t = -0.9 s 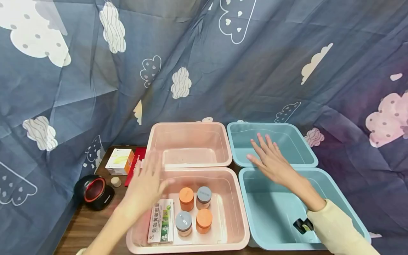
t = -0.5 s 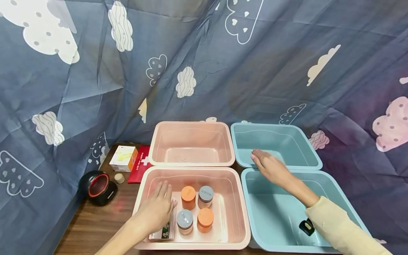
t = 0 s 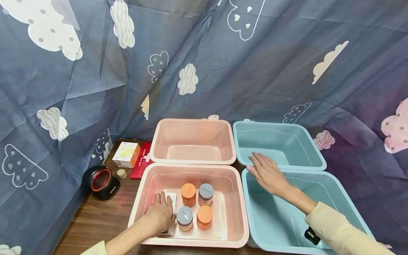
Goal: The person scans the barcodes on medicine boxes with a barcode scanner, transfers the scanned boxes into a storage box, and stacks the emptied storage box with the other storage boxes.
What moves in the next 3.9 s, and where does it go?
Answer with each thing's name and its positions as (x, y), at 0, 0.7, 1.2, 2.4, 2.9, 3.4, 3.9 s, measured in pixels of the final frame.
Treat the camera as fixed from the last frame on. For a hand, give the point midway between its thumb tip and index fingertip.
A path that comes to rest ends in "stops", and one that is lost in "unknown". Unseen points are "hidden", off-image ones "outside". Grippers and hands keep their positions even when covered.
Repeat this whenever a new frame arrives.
green and white medicine box: (167, 213) (169, 208) (168, 197) (114, 185) (121, 187) (115, 182) (162, 141)
left hand: (179, 208) (182, 209) (180, 197) (124, 190) (125, 191) (120, 189) (163, 149)

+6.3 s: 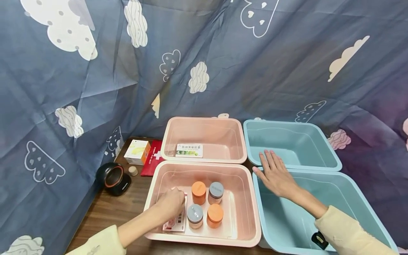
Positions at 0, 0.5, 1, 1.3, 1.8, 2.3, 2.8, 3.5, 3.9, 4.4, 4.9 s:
red and white medicine box: (176, 217) (178, 212) (181, 199) (182, 195) (142, 179) (123, 179) (127, 187) (124, 175) (145, 144) (181, 128) (198, 137)
left hand: (187, 202) (194, 204) (194, 206) (191, 198) (147, 181) (126, 184) (130, 190) (128, 181) (148, 152) (184, 133) (201, 139)

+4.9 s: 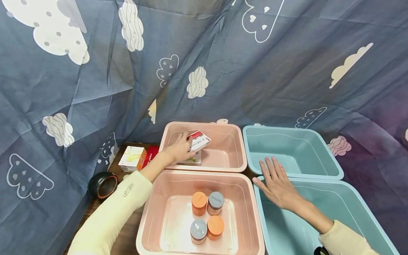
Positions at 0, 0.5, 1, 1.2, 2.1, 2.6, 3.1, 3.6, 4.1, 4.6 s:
red and white medicine box: (196, 142) (194, 149) (193, 156) (194, 156) (187, 156) stops
orange bottle with orange lid: (199, 203) (199, 203) (199, 203) (199, 203) (201, 204) (195, 197) (133, 179) (112, 182) (114, 180) (178, 132)
left hand: (199, 145) (197, 152) (196, 156) (204, 155) (209, 200) (202, 192) (146, 172) (118, 171) (124, 170) (189, 126)

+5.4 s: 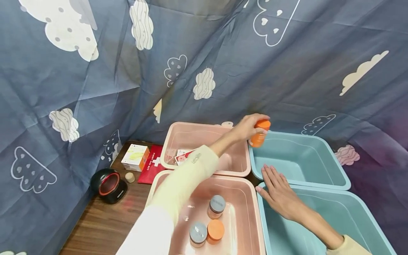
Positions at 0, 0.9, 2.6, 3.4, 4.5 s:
orange bottle with orange lid: (260, 132) (263, 147) (258, 167) stops
bottle with gray lid: (198, 234) (198, 234) (198, 234) (185, 204) (117, 181)
left hand: (275, 124) (273, 144) (202, 233) (192, 203) (124, 175)

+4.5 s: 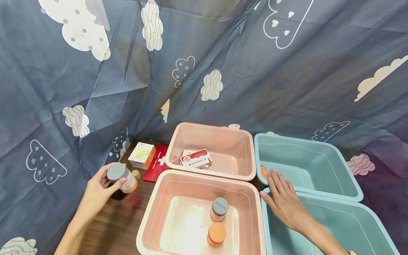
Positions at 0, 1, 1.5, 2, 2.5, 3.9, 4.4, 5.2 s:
bottle with gray lid: (122, 178) (128, 182) (124, 184) (139, 156) (212, 124) (275, 147) (281, 170) (281, 170)
left hand: (130, 172) (137, 178) (130, 177) (144, 151) (222, 116) (285, 143) (281, 144) (243, 202)

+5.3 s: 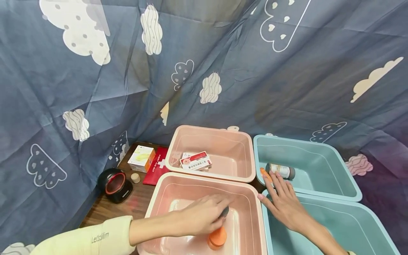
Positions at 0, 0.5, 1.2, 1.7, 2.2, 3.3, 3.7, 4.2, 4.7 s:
bottle with gray lid: (224, 212) (223, 213) (208, 203) (176, 177) (128, 179) (142, 156) (191, 132) (257, 142) (280, 152)
left hand: (237, 206) (232, 210) (216, 202) (184, 174) (135, 172) (152, 150) (204, 128) (271, 133) (295, 144)

